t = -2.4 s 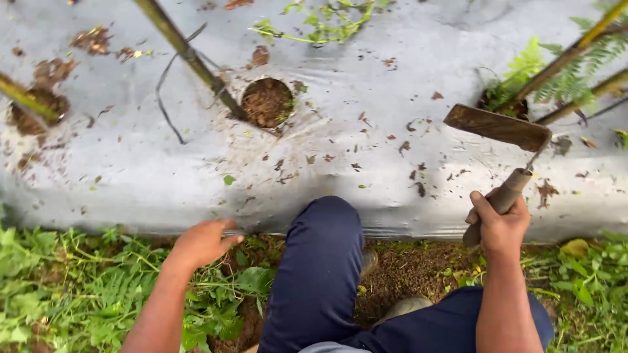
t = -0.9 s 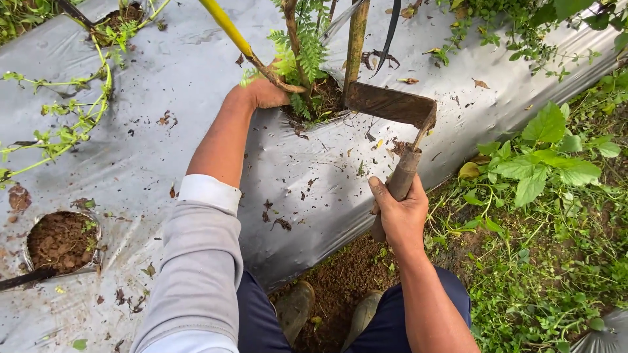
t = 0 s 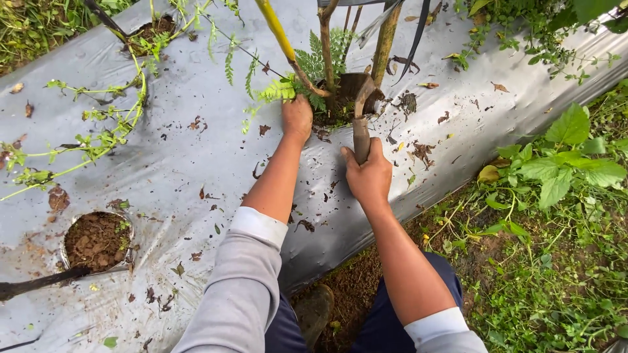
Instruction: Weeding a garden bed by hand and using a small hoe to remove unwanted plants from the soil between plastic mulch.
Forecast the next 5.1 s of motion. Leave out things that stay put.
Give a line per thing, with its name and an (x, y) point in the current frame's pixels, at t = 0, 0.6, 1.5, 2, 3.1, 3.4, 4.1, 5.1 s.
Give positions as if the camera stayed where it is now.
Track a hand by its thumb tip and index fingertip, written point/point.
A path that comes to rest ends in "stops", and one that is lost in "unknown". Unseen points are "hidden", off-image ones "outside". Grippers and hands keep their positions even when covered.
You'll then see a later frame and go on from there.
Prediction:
small hoe with wooden handle: (360, 122) (348, 99) (357, 99) (359, 97) (360, 103) (358, 110) (369, 97) (356, 111)
fern weed clump: (299, 78) (295, 79) (297, 86) (287, 79) (274, 73) (270, 77) (273, 82) (282, 84)
left hand: (310, 106)/(305, 105) (313, 103)/(308, 104) (302, 103)/(303, 105) (289, 85)/(291, 83) (284, 86)/(271, 79) (280, 87)/(271, 81) (290, 96)/(280, 84) (291, 110)/(291, 110)
right hand: (346, 149)/(363, 150) (318, 128)/(329, 128) (331, 124)/(342, 128) (338, 129)/(351, 130) (342, 137)/(361, 135) (343, 141)/(366, 134) (360, 133)/(384, 127) (368, 133)/(377, 130)

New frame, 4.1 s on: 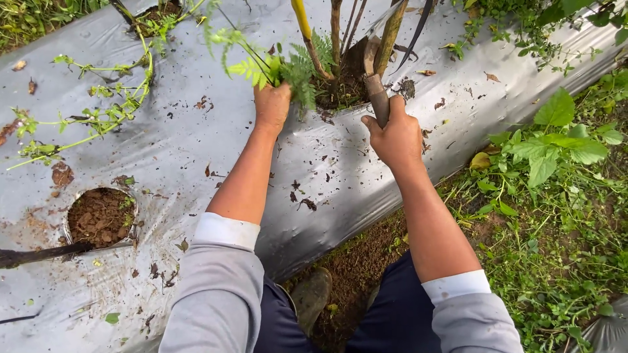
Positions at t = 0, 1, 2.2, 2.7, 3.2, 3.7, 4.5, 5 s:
small hoe with wooden handle: (373, 82) (360, 97) (459, 123) (480, 120) (474, 117) (464, 115) (475, 113) (455, 113)
fern weed clump: (277, 69) (285, 72) (389, 95) (377, 99) (371, 98) (370, 98) (358, 80) (340, 94)
left hand: (292, 85)/(282, 73) (292, 100)/(292, 100) (348, 104)/(355, 90) (342, 102)/(353, 85) (333, 104)/(351, 84) (341, 99)/(345, 88) (338, 97)/(331, 88) (329, 115)/(314, 100)
right hand: (363, 118)/(386, 111) (371, 118)/(379, 116) (410, 153)/(425, 149) (430, 152)/(447, 148) (428, 152)/(445, 148) (420, 150)/(437, 146) (429, 150)/(443, 146) (413, 151)/(427, 145)

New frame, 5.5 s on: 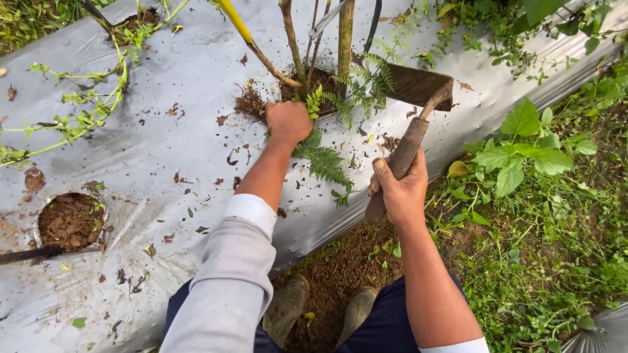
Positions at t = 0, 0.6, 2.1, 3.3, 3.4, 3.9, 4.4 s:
small hoe with wooden handle: (419, 124) (414, 123) (333, 127) (281, 175) (275, 180) (340, 155) (357, 134)
fern weed clump: (322, 106) (320, 101) (295, 81) outside outside outside outside
yellow-green branching stalk: (235, 19) (235, 19) (235, 19) (235, 19) (235, 19) (235, 19) outside
left hand: (305, 116)/(298, 127) (304, 118)/(294, 126) (289, 110)/(283, 122) outside outside (115, 259)/(104, 208) outside
right hand: (379, 156)/(394, 151) (372, 160)/(386, 156) (302, 152)/(314, 151) (272, 218)/(280, 212) (265, 225)/(275, 219) (317, 190)/(321, 186) (316, 162)/(330, 158)

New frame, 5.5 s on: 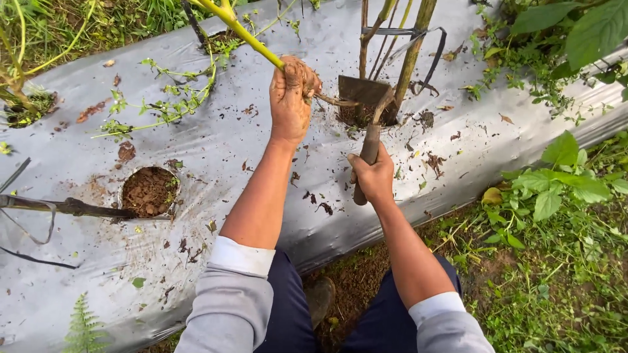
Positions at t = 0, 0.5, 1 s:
small hoe with wooden handle: (374, 128) (395, 138) (368, 126)
yellow-green branching stalk: (263, 51) (224, 67) (201, 76)
left hand: (288, 68)/(297, 83) (259, 80)/(273, 91) (237, 81)/(255, 91)
right hand: (350, 157)/(362, 157) (361, 147)/(371, 152) (351, 155)/(363, 154)

